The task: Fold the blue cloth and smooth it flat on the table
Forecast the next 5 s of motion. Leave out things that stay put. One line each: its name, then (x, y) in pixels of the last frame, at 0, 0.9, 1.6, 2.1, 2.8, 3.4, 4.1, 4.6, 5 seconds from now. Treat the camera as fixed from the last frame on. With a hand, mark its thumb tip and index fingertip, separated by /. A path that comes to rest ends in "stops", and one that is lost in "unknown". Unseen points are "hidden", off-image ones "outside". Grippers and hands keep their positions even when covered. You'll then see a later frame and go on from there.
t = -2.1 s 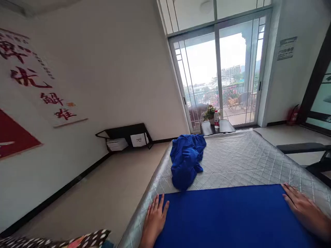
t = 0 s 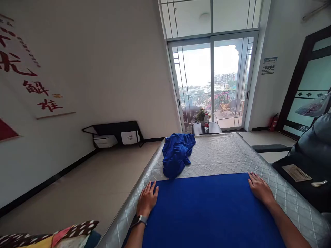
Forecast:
left hand: (157, 187)/(155, 181) (157, 187)/(155, 181) (194, 186)/(193, 179) (202, 186)/(202, 178) (179, 189)/(176, 179) (158, 189)/(156, 180) (195, 189)/(198, 183) (202, 188)/(201, 178) (195, 186)/(197, 178)
right hand: (250, 181)/(249, 174) (250, 182)/(249, 174) (209, 188)/(206, 179) (204, 187)/(202, 178) (232, 183)/(233, 174) (251, 182)/(251, 174) (218, 183)/(215, 178) (204, 187)/(203, 178) (203, 187)/(203, 178)

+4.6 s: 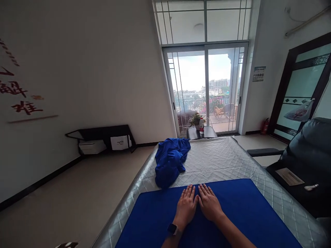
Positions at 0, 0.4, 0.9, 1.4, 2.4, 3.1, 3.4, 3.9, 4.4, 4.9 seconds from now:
flat blue rectangular cloth: (203, 216) (202, 220) (203, 223) (200, 218) (201, 221) (202, 223) (201, 221) (202, 224) (201, 220) (200, 221)
left hand: (197, 198)/(196, 187) (190, 196)/(191, 187) (155, 203)/(156, 194) (144, 203)/(144, 194) (202, 206)/(197, 194) (176, 209)/(172, 196) (146, 214)/(139, 203) (149, 211)/(144, 202) (197, 199)/(194, 189) (195, 198)/(192, 188)
right hand: (199, 197)/(197, 187) (198, 198)/(198, 187) (230, 190)/(229, 181) (245, 188)/(244, 179) (203, 204)/(204, 192) (219, 199)/(219, 188) (248, 197)/(249, 186) (249, 195)/(250, 186) (199, 199)/(199, 188) (200, 198)/(201, 187)

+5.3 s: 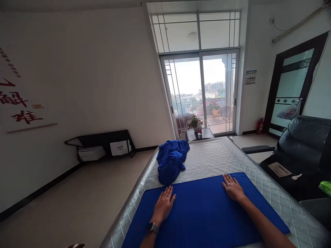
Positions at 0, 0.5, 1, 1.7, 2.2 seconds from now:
left hand: (175, 196)/(173, 187) (150, 200)/(146, 193) (151, 199)/(145, 192) (198, 205)/(195, 193) (197, 205)/(194, 192)
right hand: (223, 183)/(224, 175) (243, 183)/(243, 175) (242, 181)/(243, 174) (198, 204)/(197, 193) (198, 204)/(198, 193)

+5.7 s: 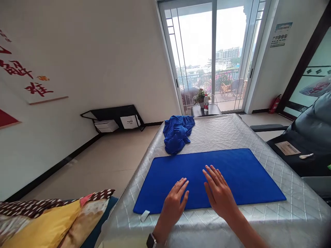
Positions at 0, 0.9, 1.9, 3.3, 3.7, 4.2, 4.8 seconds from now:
right hand: (204, 188)/(202, 174) (257, 190)/(257, 176) (214, 166)/(212, 160) (222, 157)/(223, 151) (240, 155)/(243, 149) (243, 156)/(245, 149) (240, 154)/(240, 149)

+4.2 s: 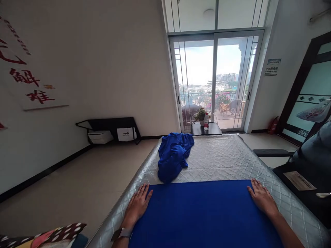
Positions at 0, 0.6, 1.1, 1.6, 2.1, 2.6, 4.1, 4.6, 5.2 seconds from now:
flat blue rectangular cloth: (204, 215) (205, 220) (202, 216) (202, 221) (204, 222) (204, 215) (202, 216) (203, 217) (205, 219)
left hand: (147, 198)/(150, 190) (153, 191)/(151, 183) (199, 194)/(201, 185) (198, 195)/(197, 185) (159, 196)/(160, 186) (150, 195)/(148, 185) (198, 193)/(200, 183) (198, 194)/(199, 183) (154, 198)/(157, 188)
right hand: (250, 189)/(252, 180) (247, 188)/(246, 180) (201, 195)/(199, 185) (201, 196)/(200, 185) (251, 191)/(248, 183) (253, 192)/(254, 182) (199, 195)/(199, 184) (217, 193)/(217, 183) (251, 191)/(252, 182)

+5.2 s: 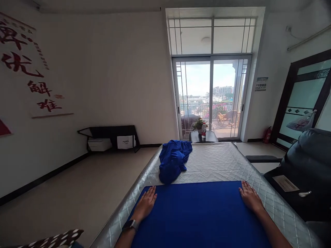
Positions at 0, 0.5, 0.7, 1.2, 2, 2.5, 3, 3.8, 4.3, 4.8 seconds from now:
left hand: (155, 197)/(158, 188) (150, 197)/(151, 188) (153, 193)/(153, 186) (197, 197)/(197, 190) (191, 200)/(188, 191) (149, 211)/(147, 199) (149, 210)/(148, 199) (198, 215)/(197, 200) (151, 225)/(155, 213) (143, 227)/(145, 210)
right hand: (241, 190)/(242, 183) (242, 190)/(244, 183) (243, 190)/(243, 182) (197, 199)/(196, 190) (202, 200)/(205, 190) (245, 203)/(242, 198) (245, 203)/(240, 193) (196, 211)/(197, 198) (248, 214)/(247, 200) (251, 214)/(251, 201)

